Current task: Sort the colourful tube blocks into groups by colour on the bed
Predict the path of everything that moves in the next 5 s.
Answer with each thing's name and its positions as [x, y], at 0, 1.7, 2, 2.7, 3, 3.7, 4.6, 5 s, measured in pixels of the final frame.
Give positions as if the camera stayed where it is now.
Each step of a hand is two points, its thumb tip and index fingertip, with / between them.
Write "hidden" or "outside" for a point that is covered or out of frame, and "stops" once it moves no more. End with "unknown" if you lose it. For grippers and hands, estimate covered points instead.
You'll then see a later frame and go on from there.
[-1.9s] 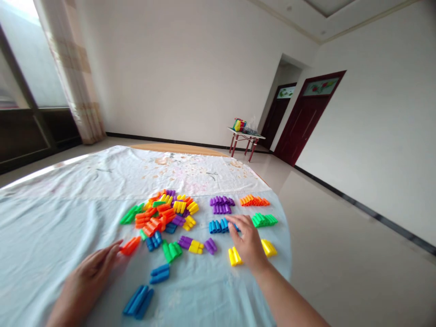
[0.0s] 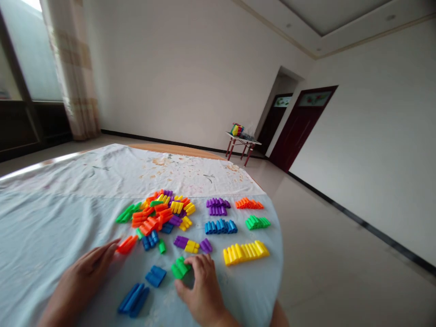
green tube block: [181, 268] [262, 221] stops
purple tube block: [206, 246] [206, 246] [206, 246] [197, 253] [193, 256] [195, 263] [196, 259] [217, 222]
yellow tube block: [192, 246] [192, 246] [192, 246] [189, 249] [181, 257] stops
right hand: [181, 281]/[185, 266] [267, 219]/[265, 218] [257, 217]/[253, 213] [199, 258]/[191, 244] [196, 264]/[192, 246] [199, 268]/[190, 246] [200, 267]/[195, 247] [216, 228]/[216, 216]

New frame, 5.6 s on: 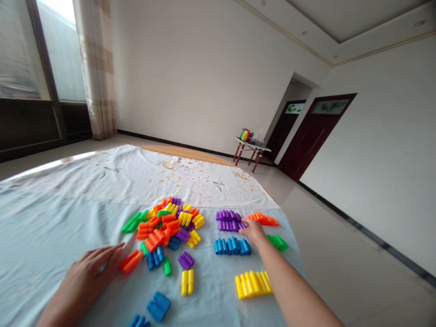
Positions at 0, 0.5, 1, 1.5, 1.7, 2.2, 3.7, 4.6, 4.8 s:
yellow tube block: [187, 282] [187, 282] [187, 282] [186, 295] [186, 297] [196, 300] [280, 281] [283, 291] [283, 291]
purple tube block: [186, 261] [186, 261] [186, 261] [182, 272] stops
right hand: [241, 230]/[241, 221] [247, 225]/[241, 220] [193, 271]/[187, 254] [190, 282]/[182, 268] [192, 283]/[187, 268] [206, 308]/[186, 280] [269, 290]/[267, 277] [184, 322]/[181, 295] outside/[163, 295]

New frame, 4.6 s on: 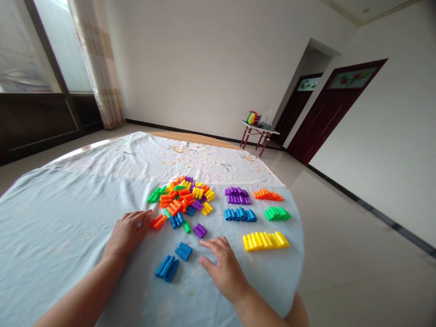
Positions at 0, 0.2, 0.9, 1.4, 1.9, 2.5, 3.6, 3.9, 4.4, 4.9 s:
blue tube block: [183, 251] [183, 251] [211, 229] [238, 213] [234, 210] [234, 210] hidden hidden hidden hidden
long blue tube block: [167, 268] [167, 268] [167, 268] [167, 268] [167, 268] [170, 267] [247, 211] stops
right hand: [202, 260]/[199, 243] [184, 267]/[184, 243] [212, 239]/[212, 228] [233, 216]/[234, 210] [221, 222]/[219, 215] [169, 284]/[169, 256] [246, 219]/[239, 200] [254, 215]/[247, 199] stops

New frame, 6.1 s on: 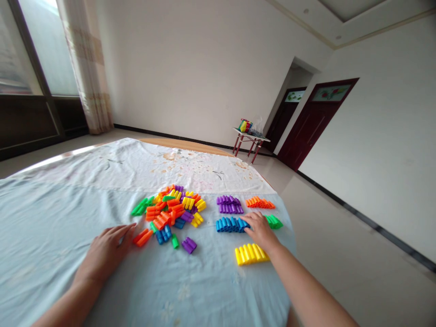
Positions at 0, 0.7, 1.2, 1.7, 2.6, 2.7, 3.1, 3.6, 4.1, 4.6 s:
purple tube block: [189, 245] [189, 245] [198, 252] [202, 245] [237, 205] [237, 206] [236, 201] stops
purple tube block: [187, 216] [187, 216] [187, 216] [187, 216] [187, 216] [187, 216] [187, 216] [187, 216] [183, 230] [184, 251]
yellow tube block: [197, 220] [197, 220] [197, 220] [197, 220] [197, 220] [197, 220] [197, 220] [197, 217] [195, 227] [192, 239]
left hand: [134, 232]/[136, 227] [133, 232]/[136, 228] [133, 233]/[134, 228] [126, 239]/[133, 233] unknown
right hand: [247, 229]/[239, 218] [189, 256]/[188, 237] [198, 265]/[198, 246] [206, 256]/[205, 237] [238, 211]/[238, 208] [238, 212]/[238, 207] [228, 210]/[224, 205] [183, 233]/[182, 221] [187, 238]/[180, 223] [203, 255]/[192, 243]

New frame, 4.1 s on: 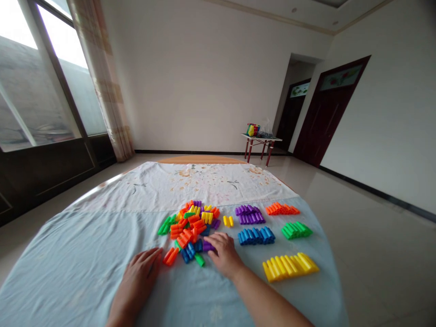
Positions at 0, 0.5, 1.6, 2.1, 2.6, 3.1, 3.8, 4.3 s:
purple tube block: [207, 245] [211, 267] stops
yellow tube block: [218, 241] [217, 254] stops
long green tube block: [166, 225] [166, 225] [160, 260] [168, 262] [166, 261] [169, 261] [174, 260] [174, 260]
blue tube block: [188, 253] [188, 253] [194, 283] [198, 287] stops
orange tube block: [185, 238] [185, 238] [196, 258] [185, 272] stops
left hand: [161, 259]/[164, 251] [159, 252]/[162, 243] [195, 257]/[196, 241] [166, 273]/[164, 259] [170, 266]/[167, 252] [193, 241]/[190, 244] [222, 256]/[225, 243] [223, 264]/[229, 240]
right hand: [212, 253]/[204, 238] [230, 271]/[217, 258] [231, 268]/[219, 255] [236, 275]/[222, 263] [244, 294]/[227, 282] [246, 293]/[229, 278] stops

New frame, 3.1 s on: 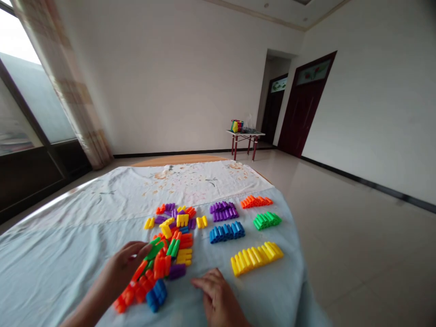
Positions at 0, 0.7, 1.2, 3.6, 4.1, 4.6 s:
green tube block: hidden [183, 257] [187, 261] [279, 217] [278, 217] [280, 220]
left hand: [151, 250]/[152, 253] [182, 261]/[189, 247] [187, 269]/[196, 243] unknown
right hand: [208, 295]/[189, 284] [209, 296]/[191, 285] [209, 295]/[190, 285] [288, 222]/[279, 213] [291, 225]/[278, 212] [260, 226]/[250, 212]

